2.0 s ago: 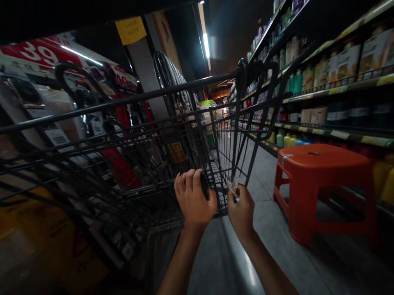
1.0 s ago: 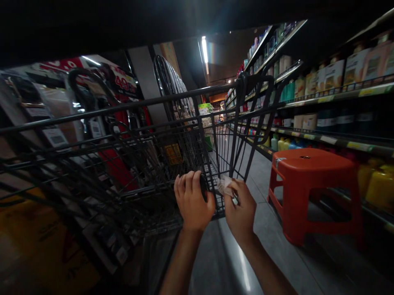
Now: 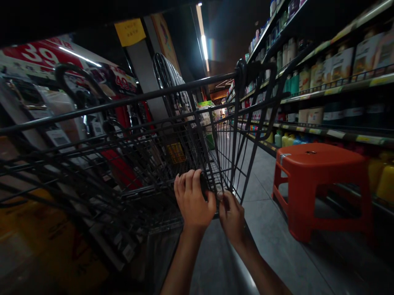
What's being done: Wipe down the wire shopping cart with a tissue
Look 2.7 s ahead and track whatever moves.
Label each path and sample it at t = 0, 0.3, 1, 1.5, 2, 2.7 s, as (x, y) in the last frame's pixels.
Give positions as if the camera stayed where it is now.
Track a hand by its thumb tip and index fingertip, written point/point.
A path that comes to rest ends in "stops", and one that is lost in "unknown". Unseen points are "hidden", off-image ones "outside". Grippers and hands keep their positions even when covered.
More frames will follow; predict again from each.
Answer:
crumpled white tissue: (220, 197) (222, 200) (217, 182) (216, 196) (218, 204) (230, 202)
right hand: (223, 198)/(218, 195) (225, 205)/(220, 202) (219, 190)/(214, 183) (217, 204)/(211, 197) (220, 209)/(214, 211) (237, 211)/(234, 198)

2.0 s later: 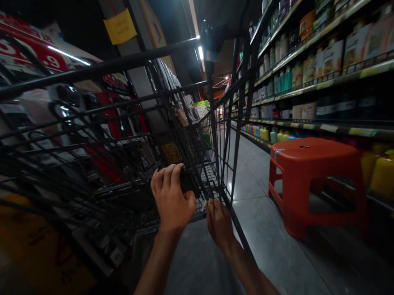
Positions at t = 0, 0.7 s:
crumpled white tissue: (209, 202) (219, 199)
right hand: (210, 207)/(204, 210) (226, 208)/(223, 194)

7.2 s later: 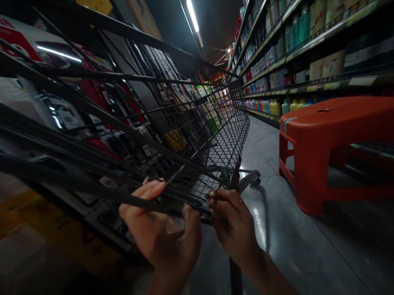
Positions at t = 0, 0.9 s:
crumpled white tissue: (210, 199) (200, 187)
right hand: (216, 207)/(206, 208) (205, 202)/(194, 186)

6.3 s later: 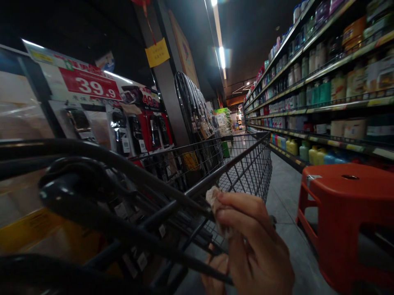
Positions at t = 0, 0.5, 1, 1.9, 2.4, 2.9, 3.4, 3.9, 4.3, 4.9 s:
crumpled white tissue: (216, 205) (242, 217) (226, 214) (240, 218) (229, 231) (239, 232) (247, 232) (240, 225) (252, 229) (243, 227)
right hand: (238, 224)/(216, 226) (254, 224)/(239, 223) (239, 225)/(219, 227) (251, 223)/(237, 218) (233, 232)/(219, 215) (245, 235)/(231, 225) (250, 232)/(240, 226) (240, 229)/(233, 225) (253, 230)/(249, 230) (243, 235)/(238, 220)

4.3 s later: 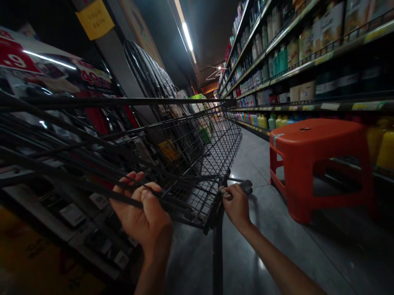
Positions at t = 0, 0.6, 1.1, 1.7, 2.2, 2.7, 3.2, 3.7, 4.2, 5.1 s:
crumpled white tissue: (224, 192) (213, 190) (223, 189) (216, 179) (224, 182) (202, 164) (220, 181) (209, 160) (220, 175) (229, 173)
left hand: (145, 193)/(161, 189) (151, 195)/(162, 190) (153, 194)/(162, 191) stops
right hand: (226, 193)/(221, 193) (213, 198)/(206, 184) (225, 189)/(220, 186) (217, 183)/(212, 179) (226, 183)/(222, 184) (208, 173)/(195, 163) (224, 187)/(218, 188) (210, 165)/(205, 158) (224, 178)/(219, 180) (230, 181)/(225, 169)

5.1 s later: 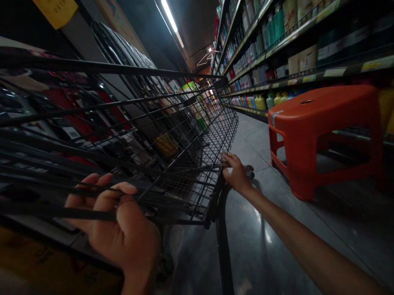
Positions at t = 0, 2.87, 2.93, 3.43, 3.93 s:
crumpled white tissue: (225, 160) (215, 212) (210, 220) (211, 220) (221, 257)
right hand: (227, 168)/(220, 156) (226, 221)/(218, 220) (221, 227)/(213, 226) (223, 226)/(214, 225) (233, 262)/(220, 265)

